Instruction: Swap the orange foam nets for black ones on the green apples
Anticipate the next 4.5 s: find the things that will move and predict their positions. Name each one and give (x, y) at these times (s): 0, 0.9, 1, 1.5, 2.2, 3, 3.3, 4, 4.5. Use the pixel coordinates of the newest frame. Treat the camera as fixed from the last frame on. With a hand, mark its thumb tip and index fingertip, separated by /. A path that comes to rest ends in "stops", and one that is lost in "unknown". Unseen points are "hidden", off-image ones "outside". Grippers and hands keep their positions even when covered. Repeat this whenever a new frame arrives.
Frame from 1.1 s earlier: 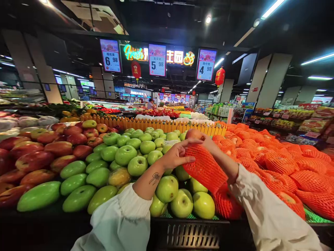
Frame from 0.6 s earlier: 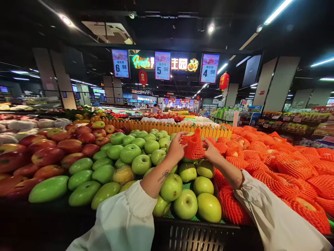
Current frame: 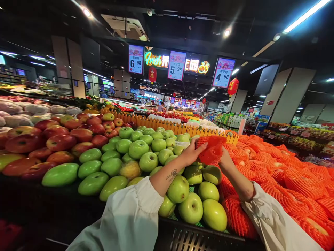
orange foam net: (211, 149) (209, 151) (209, 151) (210, 148) (204, 144) (204, 144) (209, 147) (213, 146) (212, 145)
red apple: (209, 155) (203, 151) (202, 151) (203, 148) (200, 143) (203, 144) (208, 147) (212, 146) (212, 146)
left hand: (208, 143)/(203, 140) (200, 137)/(205, 144) unknown
right hand: (207, 151)/(209, 145) (210, 151)/(210, 148) (207, 155)/(209, 153) (215, 151)/(221, 138) (220, 146)/(217, 151) (213, 153)/(214, 154) (214, 151)/(212, 151) (205, 155)/(209, 143) unknown

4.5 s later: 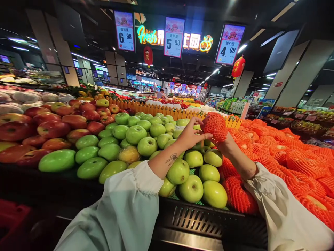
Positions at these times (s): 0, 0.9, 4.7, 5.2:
orange foam net: (214, 127) (217, 129) (212, 128) (211, 136)
red apple: (214, 128) (217, 130) (212, 129) (211, 136)
left hand: (215, 136)/(203, 126) (213, 138)/(205, 129) (213, 125)/(212, 126) (214, 128)/(209, 127)

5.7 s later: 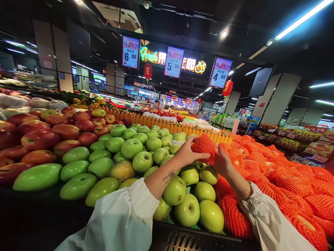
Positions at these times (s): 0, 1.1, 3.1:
orange foam net: (204, 149) (268, 146) hidden
red apple: (204, 149) (268, 147) hidden
left hand: (210, 156)/(201, 139) (202, 147)/(207, 146) (210, 165)/(202, 163)
right hand: (213, 148)/(203, 144) (274, 143)/(278, 145) (217, 141)/(217, 141)

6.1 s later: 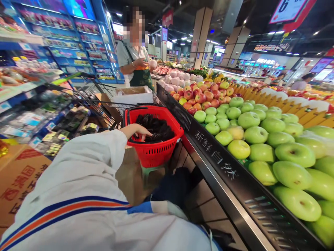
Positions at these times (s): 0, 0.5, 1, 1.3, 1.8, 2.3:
orange foam net: hidden (160, 114) outside outside outside outside
left hand: (156, 139)/(142, 141) (163, 114)/(159, 114) (326, 136)/outside outside outside outside

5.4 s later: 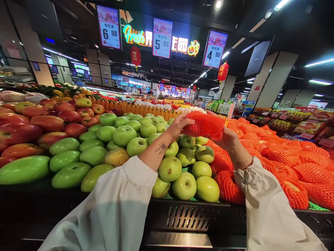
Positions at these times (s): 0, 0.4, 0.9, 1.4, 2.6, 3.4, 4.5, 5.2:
orange foam net: (205, 125) (208, 132) (202, 121) (204, 127) (208, 126) (200, 129) (207, 124) (211, 119)
red apple: (194, 125) (199, 133) (195, 125) (197, 127) (207, 126) (200, 129) (208, 124) hidden
left hand: (196, 122)/(196, 118) (196, 129)/(202, 124) (191, 117)/(190, 120) (200, 126)/(192, 118) (204, 124)/(192, 129) (198, 117)/(190, 119) (199, 118)/(195, 122) (202, 121)/(194, 120)
right hand: (224, 125)/(207, 112) (209, 127)/(205, 122) (224, 117)/(204, 121) unknown

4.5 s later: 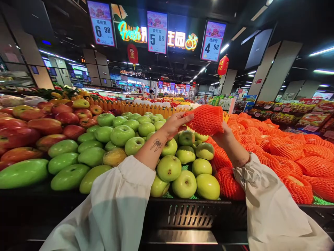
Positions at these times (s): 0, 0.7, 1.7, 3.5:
orange foam net: (206, 120) (210, 115) (197, 121) hidden
red apple: (207, 121) hidden (197, 121) hidden
left hand: (196, 114)/(194, 118) (200, 118)/(192, 117) (200, 137)/(196, 110) (193, 125)/(197, 118)

